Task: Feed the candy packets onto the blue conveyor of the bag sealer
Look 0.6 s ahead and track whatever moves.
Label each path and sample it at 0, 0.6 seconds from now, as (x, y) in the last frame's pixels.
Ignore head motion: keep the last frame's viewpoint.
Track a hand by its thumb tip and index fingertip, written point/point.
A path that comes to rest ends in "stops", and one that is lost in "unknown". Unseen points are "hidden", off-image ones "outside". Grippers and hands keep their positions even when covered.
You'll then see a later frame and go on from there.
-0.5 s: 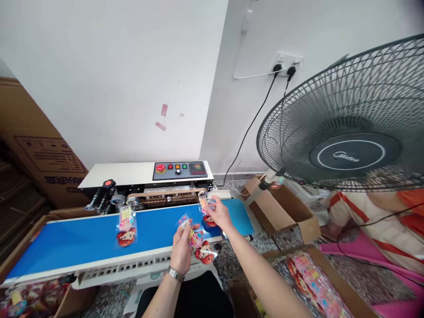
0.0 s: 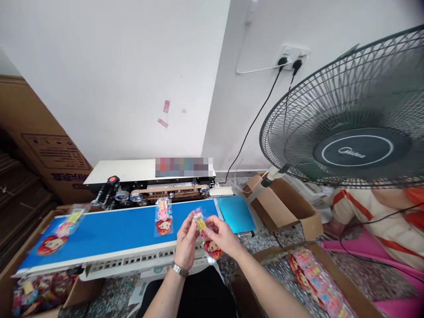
bunch of pink candy packets: (206, 236) (206, 209)
right hand: (205, 226)/(205, 223) (205, 203)/(207, 197)

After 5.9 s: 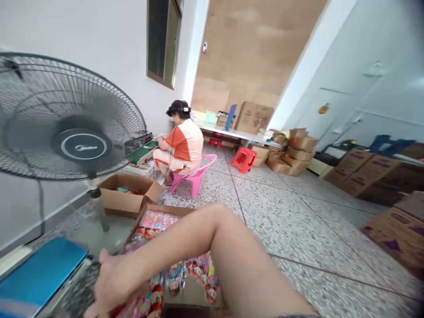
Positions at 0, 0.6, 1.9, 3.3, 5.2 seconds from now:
bunch of pink candy packets: (142, 301) (61, 289) outside outside outside
left hand: (145, 281)/(141, 262) (49, 302)/(36, 286) outside outside outside

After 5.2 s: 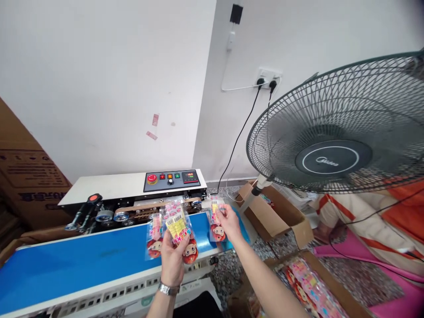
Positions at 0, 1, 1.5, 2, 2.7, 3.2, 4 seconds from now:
bunch of pink candy packets: (180, 231) (184, 233) (185, 230) (181, 228) (187, 232) (183, 233) (189, 239)
pink cartoon candy packet: (217, 221) (130, 242) (130, 242) hidden hidden hidden hidden
pink cartoon candy packet: hidden (214, 223) (177, 231) (128, 242) (128, 242) hidden hidden
pink cartoon candy packet: hidden hidden hidden (197, 236) (197, 217) (148, 237) (148, 237)
pink cartoon candy packet: hidden hidden hidden hidden hidden (213, 220) (152, 237)
left hand: (188, 235)/(178, 224) (184, 231)/(180, 222) (190, 232)/(182, 222) (189, 233)/(181, 222) (191, 235)/(183, 224) (187, 233)/(181, 226) (190, 233)/(188, 227)
right hand: (215, 209)/(216, 208) (210, 215)/(214, 205) (191, 239)/(193, 213) (197, 235)/(198, 228) (203, 212)/(202, 208) (217, 209)/(216, 211) (217, 209)/(215, 211)

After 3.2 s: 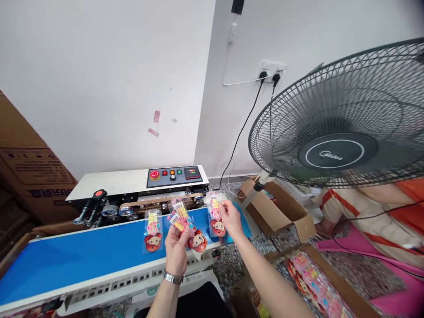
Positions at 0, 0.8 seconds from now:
bunch of pink candy packets: (187, 227) (192, 234)
pink cartoon candy packet: (216, 216) (157, 231)

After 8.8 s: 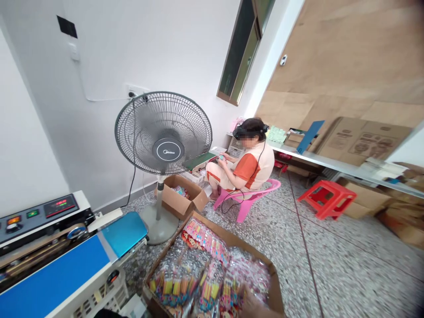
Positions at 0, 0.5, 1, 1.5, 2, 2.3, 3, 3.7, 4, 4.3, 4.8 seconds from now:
bunch of pink candy packets: hidden (166, 305) outside (84, 274) (48, 292) (36, 304) (43, 300) (34, 305) (31, 306) (35, 301) (23, 307)
pink cartoon candy packet: hidden hidden hidden hidden (101, 246) (97, 245) outside outside hidden hidden hidden
pink cartoon candy packet: hidden hidden hidden hidden hidden hidden hidden (95, 243) (81, 250) (23, 285) outside

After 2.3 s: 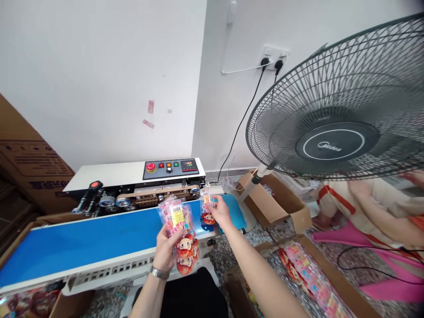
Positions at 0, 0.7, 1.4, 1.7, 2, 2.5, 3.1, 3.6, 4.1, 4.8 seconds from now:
bunch of pink candy packets: (181, 234) (183, 234) (178, 232) (177, 232) (179, 230) (174, 228) stops
pink cartoon candy packet: (207, 210) (145, 221) (145, 221) hidden hidden hidden hidden hidden hidden hidden
pink cartoon candy packet: hidden hidden (210, 209) (200, 209) (174, 213) (117, 222) (117, 222) hidden hidden hidden
pink cartoon candy packet: hidden hidden hidden hidden hidden (206, 214) (190, 211) (140, 224) (140, 224) hidden
pink cartoon candy packet: hidden hidden hidden hidden hidden hidden hidden (190, 228) (207, 212) (156, 222)
left hand: (184, 227)/(180, 220) (186, 228)/(180, 219) (178, 224)/(174, 220) (179, 224)/(174, 219) (179, 223)/(175, 218) (176, 222)/(171, 219) (178, 223)/(173, 218) (180, 223)/(175, 217) (175, 223)/(169, 219) (180, 223)/(175, 217)
right hand: (208, 203)/(211, 197) (193, 217)/(193, 210) (216, 204)/(216, 205) (206, 203)/(205, 201) (186, 227)/(190, 219) (207, 204)/(209, 203) (192, 206)/(193, 202) (192, 212)/(190, 214) (212, 199)/(210, 200) (197, 211)/(197, 210)

